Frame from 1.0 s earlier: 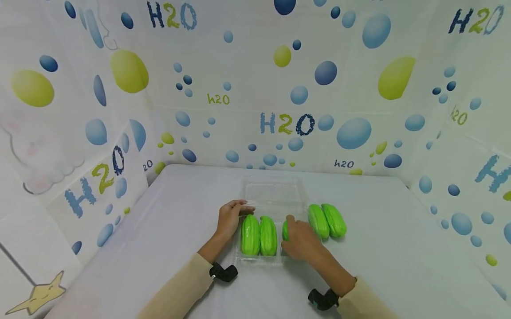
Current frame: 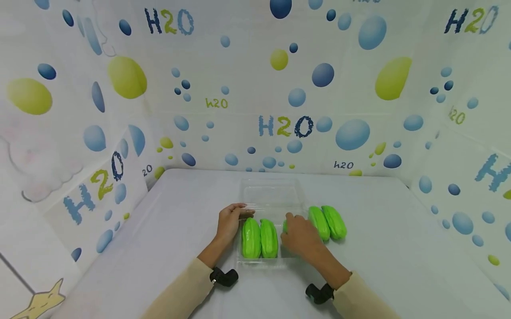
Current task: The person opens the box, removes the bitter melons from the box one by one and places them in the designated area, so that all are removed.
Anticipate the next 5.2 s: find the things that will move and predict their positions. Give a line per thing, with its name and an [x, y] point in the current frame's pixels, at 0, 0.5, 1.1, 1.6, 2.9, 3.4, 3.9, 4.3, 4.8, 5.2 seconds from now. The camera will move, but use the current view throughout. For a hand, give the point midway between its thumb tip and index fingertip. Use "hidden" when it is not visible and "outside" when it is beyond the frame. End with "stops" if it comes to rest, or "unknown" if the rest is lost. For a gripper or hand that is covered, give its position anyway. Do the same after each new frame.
green bitter melon: [288, 229] [288, 224] [300, 215] [310, 210] [349, 201] [351, 208] [351, 214] [349, 216] stops
right hand: [281, 229] [275, 219] [287, 209] [297, 204] [336, 196] [339, 198] [340, 202] [338, 204] [339, 204] [343, 203]

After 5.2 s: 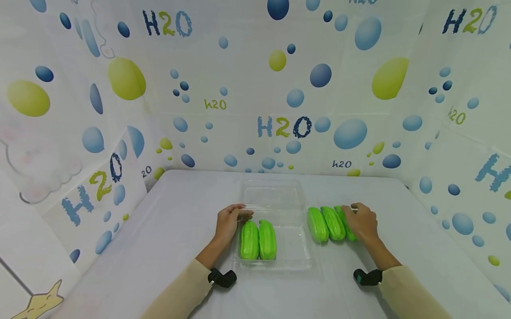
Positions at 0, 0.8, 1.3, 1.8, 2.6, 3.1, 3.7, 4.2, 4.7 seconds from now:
right hand: [342, 206] [339, 199] [328, 196] [315, 195] [290, 198] [273, 207] [260, 219] [257, 227] [255, 231]

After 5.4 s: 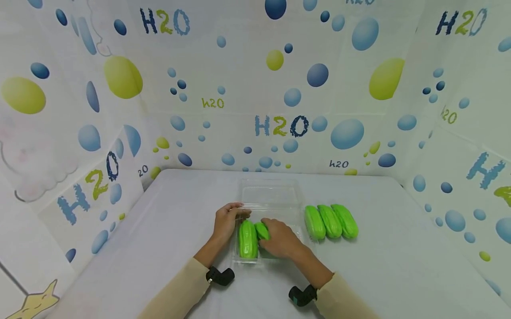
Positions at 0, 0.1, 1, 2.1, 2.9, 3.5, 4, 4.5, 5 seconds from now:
green bitter melon: [265, 236] [265, 235] [268, 223] [288, 207] [310, 197] [335, 194] [352, 196] [355, 201] [358, 206]
right hand: [254, 231] [255, 230] [257, 216] [278, 200] [301, 191] [327, 188] [344, 189] [348, 195] [352, 197]

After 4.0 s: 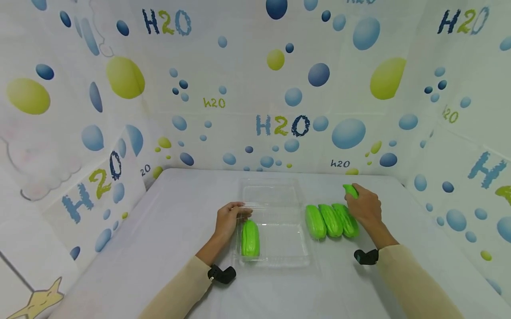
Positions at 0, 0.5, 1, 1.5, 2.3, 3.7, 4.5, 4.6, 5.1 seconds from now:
green bitter melon: [353, 196] [356, 200] [359, 205] [358, 211] [358, 217] hidden [359, 218] stops
right hand: [345, 189] [349, 194] [353, 196] [352, 202] [351, 205] [336, 191] [308, 196] [306, 196] [289, 200]

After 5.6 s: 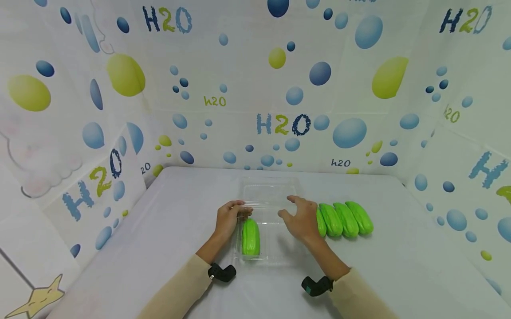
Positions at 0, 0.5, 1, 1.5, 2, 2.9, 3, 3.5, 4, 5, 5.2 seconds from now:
green bitter melon: [251, 237] [251, 237] [251, 237] [251, 237] [249, 238] [249, 236] [249, 236] [251, 235] [251, 233] [253, 229] [254, 225]
right hand: [278, 204] [261, 210] [249, 217] [243, 222] [241, 228] [241, 229] [241, 230] [242, 232] [247, 229] [246, 223] [247, 221]

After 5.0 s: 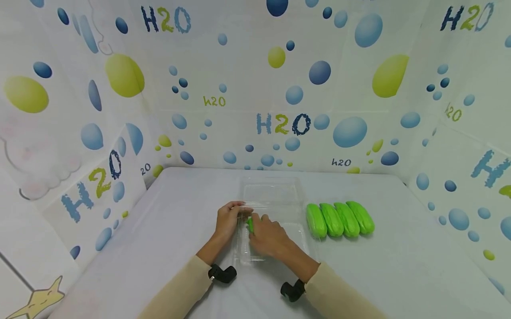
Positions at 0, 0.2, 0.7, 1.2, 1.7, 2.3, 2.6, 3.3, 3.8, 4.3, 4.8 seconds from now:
green bitter melon: [253, 229] [254, 226] [266, 218] [281, 208] [297, 205] [321, 201] [334, 200] [357, 198] [366, 200] [373, 201] [375, 205]
right hand: [246, 223] [247, 221] [257, 213] [271, 202] [288, 198] [312, 195] [325, 194] [348, 192] [358, 193] [365, 196] [366, 198]

